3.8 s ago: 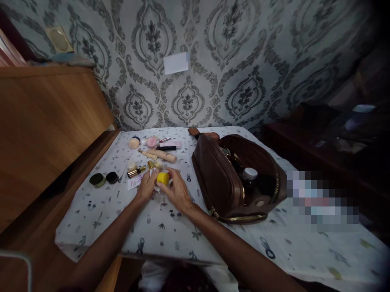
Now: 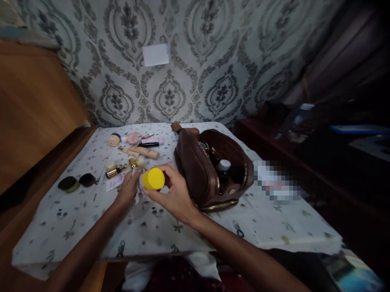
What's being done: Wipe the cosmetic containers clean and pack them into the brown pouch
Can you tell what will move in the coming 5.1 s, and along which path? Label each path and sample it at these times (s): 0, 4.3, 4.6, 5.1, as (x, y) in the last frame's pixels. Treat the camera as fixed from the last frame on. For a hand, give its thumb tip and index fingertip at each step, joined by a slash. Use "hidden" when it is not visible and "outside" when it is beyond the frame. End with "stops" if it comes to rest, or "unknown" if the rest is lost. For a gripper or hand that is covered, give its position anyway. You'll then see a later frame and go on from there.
white wipe: (138, 191) hidden hidden (152, 169)
left hand: (146, 167)/(152, 171) (144, 166)/(143, 160) (147, 164)/(149, 160) (153, 169)/(157, 159)
right hand: (146, 185)/(153, 173) (219, 179)/(213, 185) (167, 207)/(162, 211) (154, 169)/(153, 166)

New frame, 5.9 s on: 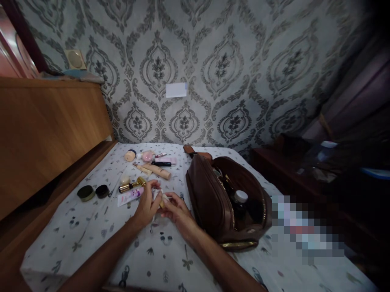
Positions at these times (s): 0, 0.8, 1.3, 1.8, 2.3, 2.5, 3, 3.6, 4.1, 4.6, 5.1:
white wipe: (155, 203) (163, 210) (151, 215) (152, 196) (160, 200) (166, 197) (161, 211) stops
small pale yellow cream jar: (163, 202) (167, 194) (160, 205) (159, 200) (167, 199) stops
left hand: (159, 191)/(158, 185) (164, 193)/(168, 185) (159, 187)/(162, 200) (154, 183)/(161, 190) (162, 190)/(168, 188) (168, 201)/(172, 190) (161, 194)/(161, 201) (159, 188)/(158, 199) stops
right hand: (164, 199)/(162, 197) (165, 197)/(167, 193) (159, 212)/(156, 201) (159, 204)/(161, 197) (165, 196)/(166, 195) (168, 195)/(167, 198) (161, 201)/(162, 199) (160, 202)/(163, 197) (161, 200)/(165, 201) stops

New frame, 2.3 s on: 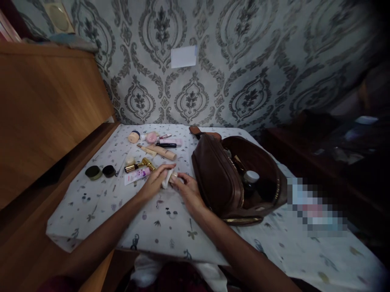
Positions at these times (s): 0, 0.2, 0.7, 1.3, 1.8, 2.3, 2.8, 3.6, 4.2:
white wipe: (166, 179) (172, 177) (167, 189) (165, 188) (165, 189) (166, 190) (167, 190) (165, 190) (168, 177)
left hand: (168, 170)/(174, 168) (174, 180)/(178, 170) (167, 174)/(167, 180) (165, 168)/(164, 178) (164, 168)/(164, 178) (167, 170)/(166, 180) (166, 170)/(165, 179) (166, 171)/(166, 179) (172, 178)/(171, 176)

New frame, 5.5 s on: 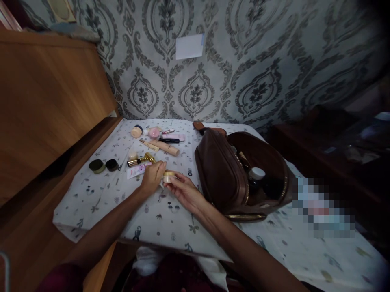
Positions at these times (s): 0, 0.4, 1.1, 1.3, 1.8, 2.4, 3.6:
white wipe: (162, 182) (164, 171) (168, 180) (166, 180) (169, 180) (166, 189) hidden
small pale yellow cream jar: (169, 177) (174, 173) (174, 175) (172, 175) (176, 172) (173, 180) (260, 187)
left hand: (166, 163)/(161, 174) (161, 159)/(169, 159) (169, 165)/(169, 177) (168, 163)/(166, 175) (170, 165)/(175, 165) (168, 167)/(170, 177) (243, 216)/(237, 218)
right hand: (169, 177)/(168, 173) (172, 174)/(175, 169) (168, 179)/(175, 172) (167, 179)/(171, 169) (176, 170)/(177, 171) (175, 172)/(174, 179) (269, 192)/(263, 193)

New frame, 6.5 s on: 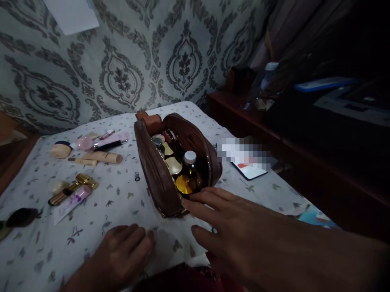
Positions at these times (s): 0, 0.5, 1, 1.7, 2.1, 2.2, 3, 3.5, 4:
white wipe: hidden hidden hidden hidden (106, 197) (100, 198) (104, 200) (96, 222) (100, 217)
small pale yellow cream jar: (56, 187) (56, 187) (56, 187) hidden hidden hidden (121, 188) (113, 197) (114, 196)
left hand: (147, 240)/(152, 241) (138, 233)/(138, 224) (83, 206)/(89, 200) (59, 176)/(64, 173) (107, 194)/(112, 195) (101, 193)/(106, 200) (104, 194)/(114, 180) (97, 187)/(114, 190) (96, 188)/(106, 193)

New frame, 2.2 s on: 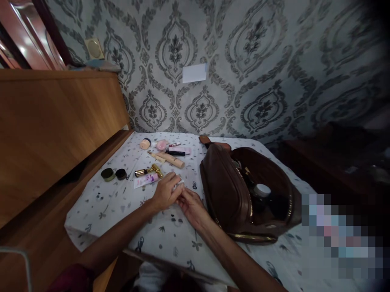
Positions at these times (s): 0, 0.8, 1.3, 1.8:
white wipe: (179, 186) (178, 189) (169, 201) (172, 199)
small pale yellow cream jar: hidden (183, 188) (174, 191) (176, 191)
left hand: (182, 182)/(180, 189) (182, 184)/(186, 178) (179, 177)/(183, 186) (177, 177)/(178, 184)
right hand: (181, 187)/(177, 190) (178, 192)/(181, 183) (172, 197)/(176, 182) (173, 194)/(177, 188)

